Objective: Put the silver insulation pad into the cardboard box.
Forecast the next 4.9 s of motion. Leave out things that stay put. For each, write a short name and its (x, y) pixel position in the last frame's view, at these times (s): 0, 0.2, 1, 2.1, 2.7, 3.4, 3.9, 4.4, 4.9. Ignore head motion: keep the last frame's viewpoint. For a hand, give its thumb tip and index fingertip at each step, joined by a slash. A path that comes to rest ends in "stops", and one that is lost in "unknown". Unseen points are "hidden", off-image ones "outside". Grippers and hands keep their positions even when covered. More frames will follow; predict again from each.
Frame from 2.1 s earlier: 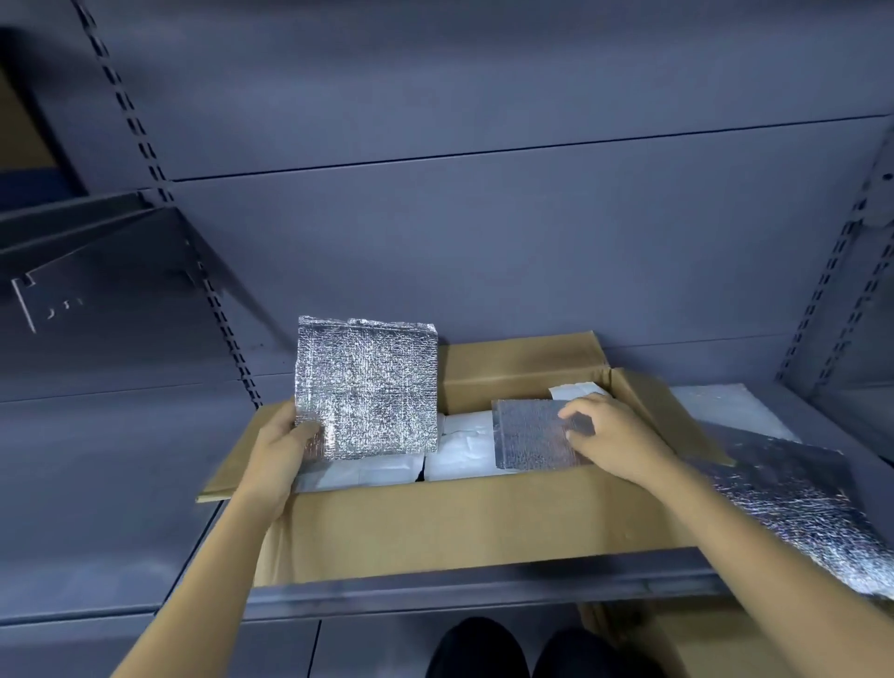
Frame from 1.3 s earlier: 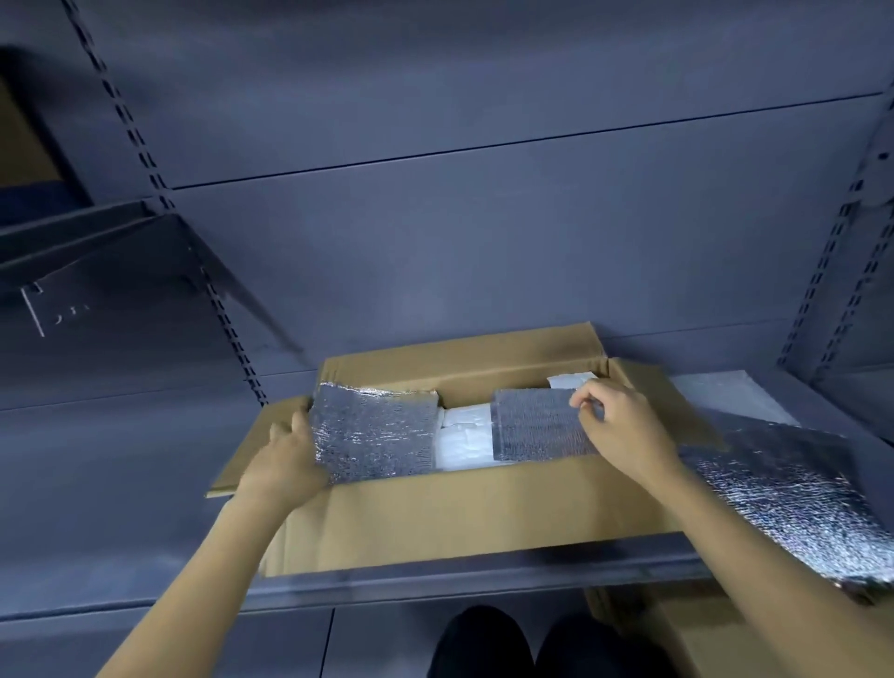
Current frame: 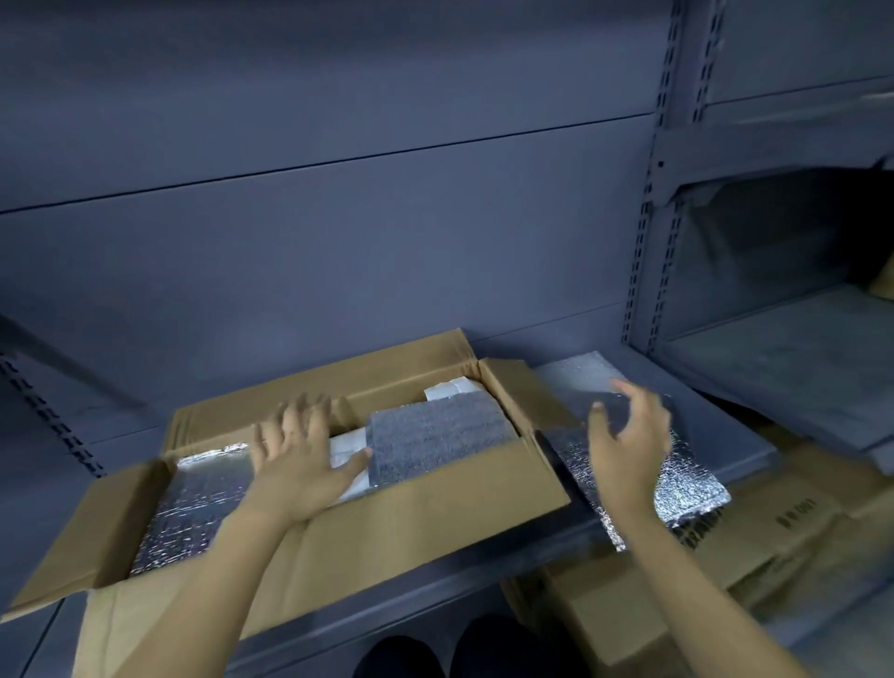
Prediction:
square silver insulation pad: (662, 475) (624, 461) (701, 339) (453, 406) (440, 406) (426, 407) (421, 419) (435, 436) (436, 436)
left hand: (374, 441)/(328, 390) (468, 424)/(442, 374) (557, 417)/(550, 410) (420, 444)/(388, 413) (461, 449)/(452, 474) (452, 453)/(461, 459) (449, 448)/(463, 449) (431, 417)/(409, 401) (454, 440)/(408, 397)
right hand: (596, 403)/(610, 383) (681, 465)/(766, 486) (752, 398)/(775, 393) (512, 414)/(506, 403) (492, 414)/(487, 420) (431, 428)/(431, 393) (420, 409)/(415, 391) (426, 408)/(431, 396) (428, 406)/(443, 395)

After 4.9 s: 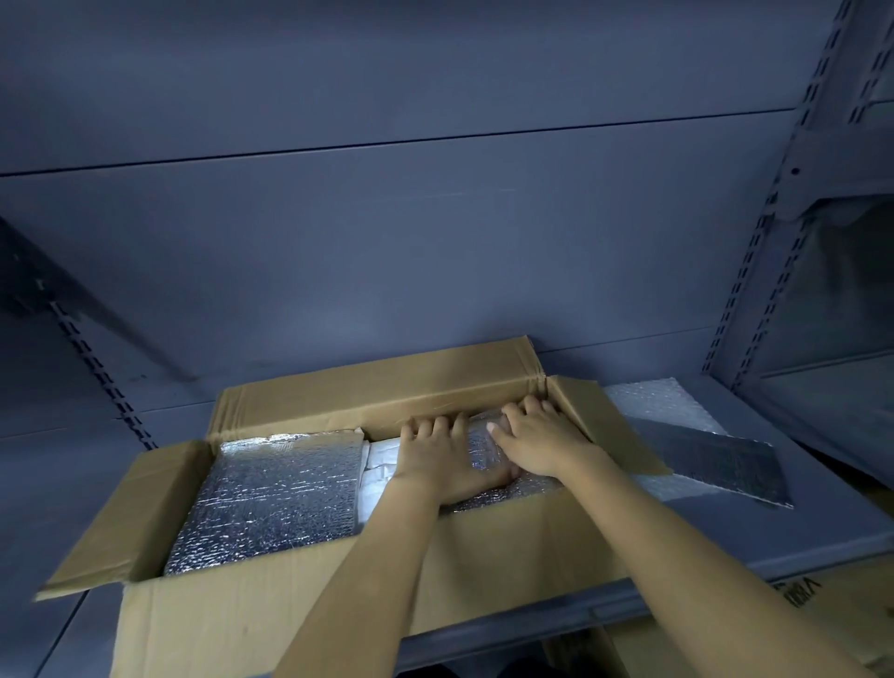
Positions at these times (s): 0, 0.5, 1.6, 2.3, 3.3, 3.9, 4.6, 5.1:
square silver insulation pad: (274, 498) (274, 498) (274, 498) (274, 498) (250, 489) (157, 459) (226, 487) (273, 491)
square silver insulation pad: (500, 461) (518, 456) (518, 457) (510, 475) (510, 475) (510, 475) (510, 475) (486, 461)
narrow silver insulation pad: (710, 459) (710, 459) (700, 454) (807, 423) (430, 451) (312, 468) (292, 510) hidden
left hand: (520, 469)/(464, 407) (513, 497)/(495, 416) (506, 447)/(490, 424) (425, 418)/(430, 408) (358, 495)/(319, 477) (118, 452)/(101, 471) (227, 418)/(266, 441) (347, 522)/(339, 438)
right hand: (488, 421)/(503, 410) (585, 471)/(524, 410) (730, 469)/(797, 476) (878, 432)/(886, 421) (501, 424)/(487, 407) (393, 450)/(388, 439) (377, 454)/(375, 436) (489, 446)/(477, 405)

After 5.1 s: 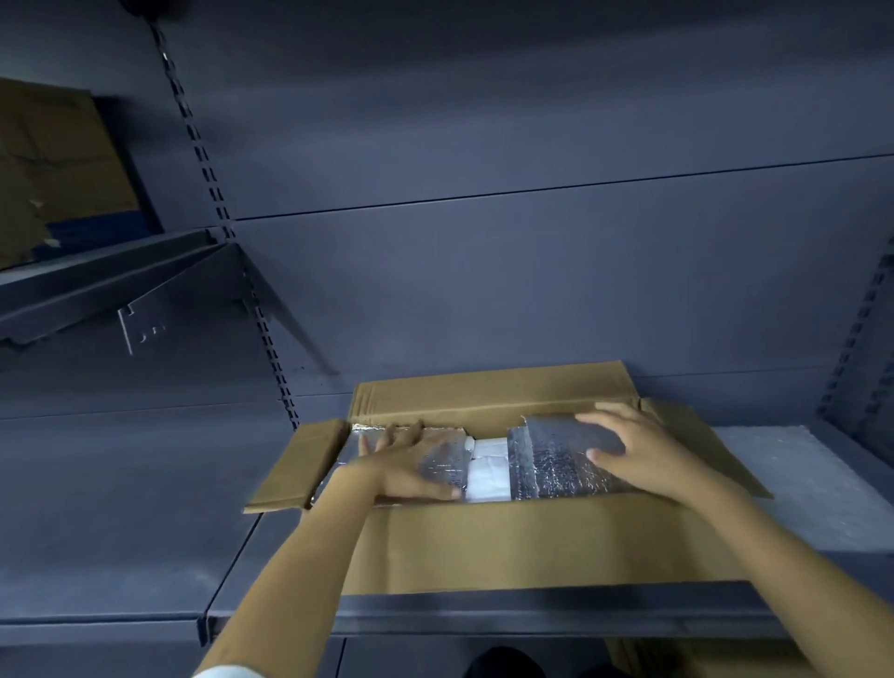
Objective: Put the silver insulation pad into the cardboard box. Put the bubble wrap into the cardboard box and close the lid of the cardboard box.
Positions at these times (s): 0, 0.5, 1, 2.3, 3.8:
square silver insulation pad: (587, 456) (585, 458) (610, 448) (580, 457) (579, 471)
clear bubble wrap sheet: (807, 485) (807, 485) (807, 485) (807, 485) (781, 485)
left hand: (460, 496)/(453, 429) (386, 505)/(412, 441) (416, 504)/(411, 443) (558, 465)/(546, 426) (708, 477)/(695, 458)
right hand: (586, 449)/(575, 413) (586, 505)/(573, 433) (478, 453)/(467, 405) (567, 450)/(568, 424) (800, 495)/(785, 497)

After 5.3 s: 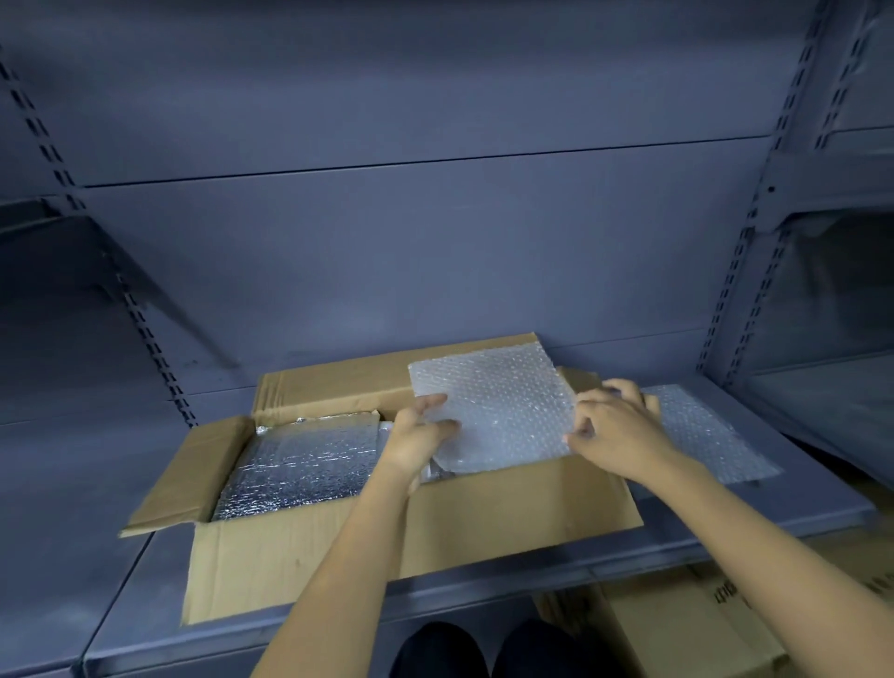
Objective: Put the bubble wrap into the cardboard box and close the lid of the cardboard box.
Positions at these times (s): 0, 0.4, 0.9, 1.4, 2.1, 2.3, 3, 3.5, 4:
clear bubble wrap sheet: (496, 408) (489, 400) (506, 410) (499, 412) (496, 418) (497, 417) (502, 424) (503, 427) (496, 427)
left hand: (457, 424)/(447, 394) (467, 436)/(461, 388) (478, 458)/(460, 442) (496, 453)/(489, 418) (484, 468)/(490, 406) (484, 466)/(491, 407) (486, 471)/(491, 403) (494, 459)/(490, 401) (531, 461)/(490, 401)
right hand: (564, 431)/(575, 434) (535, 416)/(532, 391) (538, 440)/(528, 436) (535, 450)/(507, 408) (563, 455)/(499, 404) (569, 454)/(497, 409) (575, 439)/(494, 405) (577, 436)/(499, 408) (496, 404)/(494, 387)

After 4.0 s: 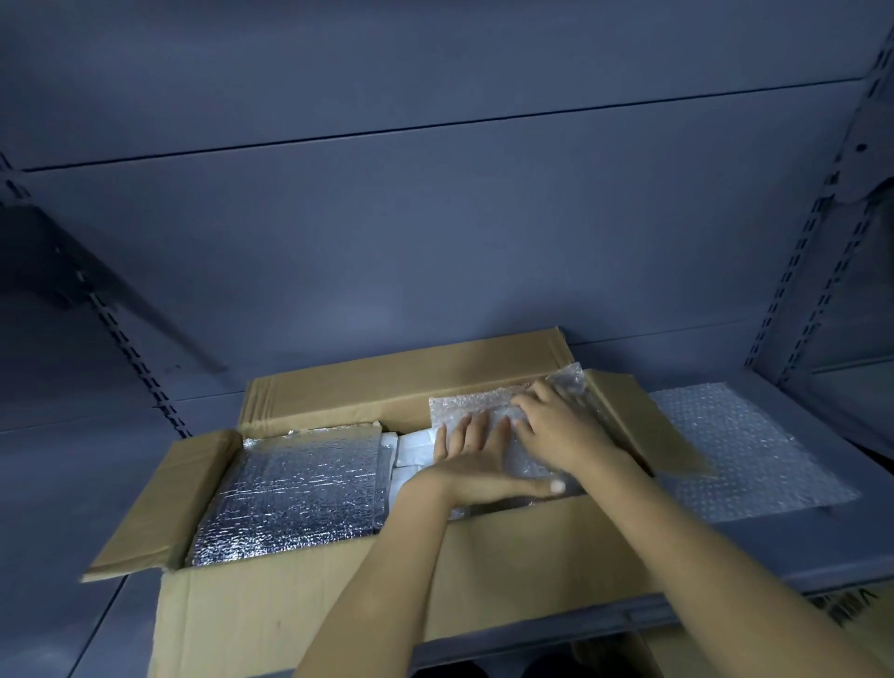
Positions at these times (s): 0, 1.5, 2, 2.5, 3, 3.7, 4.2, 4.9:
clear bubble wrap sheet: (514, 443) (510, 450) (531, 453) (524, 452) (518, 458) (523, 456) (547, 454) (536, 459)
left hand: (557, 488)/(508, 410) (550, 461)/(482, 414) (526, 485)/(498, 406) (527, 495)/(499, 408) (509, 416)/(469, 413) (524, 489)/(514, 410) (575, 474)/(537, 408) (626, 455)/(584, 385)
right hand: (514, 414)/(512, 393) (519, 397)/(534, 401) (590, 490)/(521, 420) (607, 445)/(522, 412) (599, 457)/(520, 412) (586, 460)/(523, 412) (671, 467)/(643, 368) (752, 476)/(812, 454)

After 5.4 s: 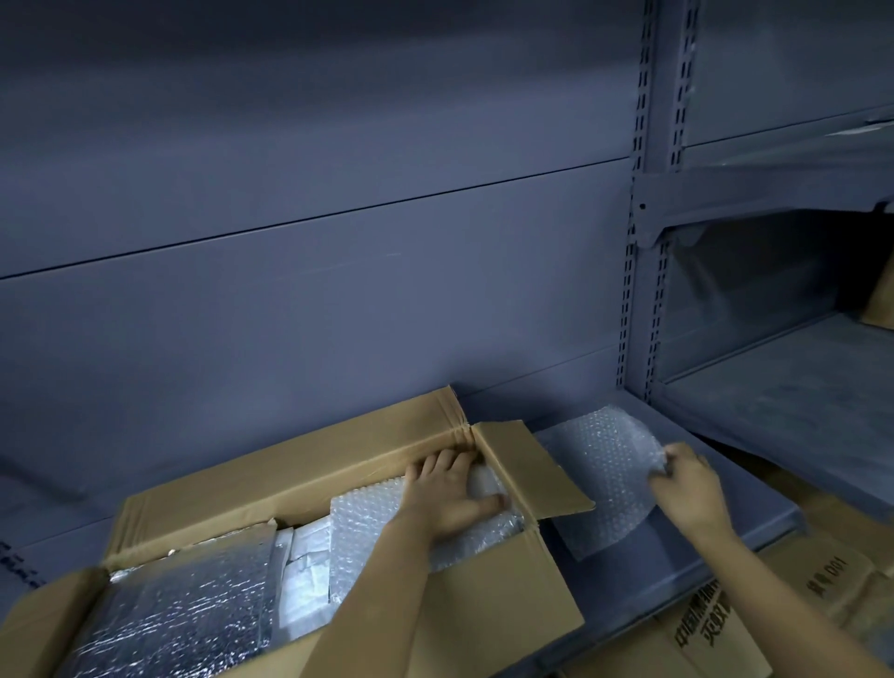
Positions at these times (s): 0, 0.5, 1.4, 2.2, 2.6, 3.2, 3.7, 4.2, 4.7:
clear bubble wrap sheet: (598, 475) (557, 382) (161, 598) (164, 597) (169, 603) (159, 610) (160, 608) (189, 608) (192, 614)
left hand: (511, 495)/(481, 447) (422, 576)/(392, 486) (51, 655)/(90, 610) outside/(164, 551) outside/(184, 576) outside/(174, 597) outside/(171, 602) (200, 580)/(178, 544) (205, 569)/(174, 546)
right hand: (658, 475)/(658, 468) (625, 395)/(621, 364) (279, 601)/(270, 509) (191, 649)/(197, 544) (186, 621)/(199, 538) (187, 654)/(202, 547) (187, 669)/(205, 539) (185, 676)/(208, 535) (197, 561)/(223, 543)

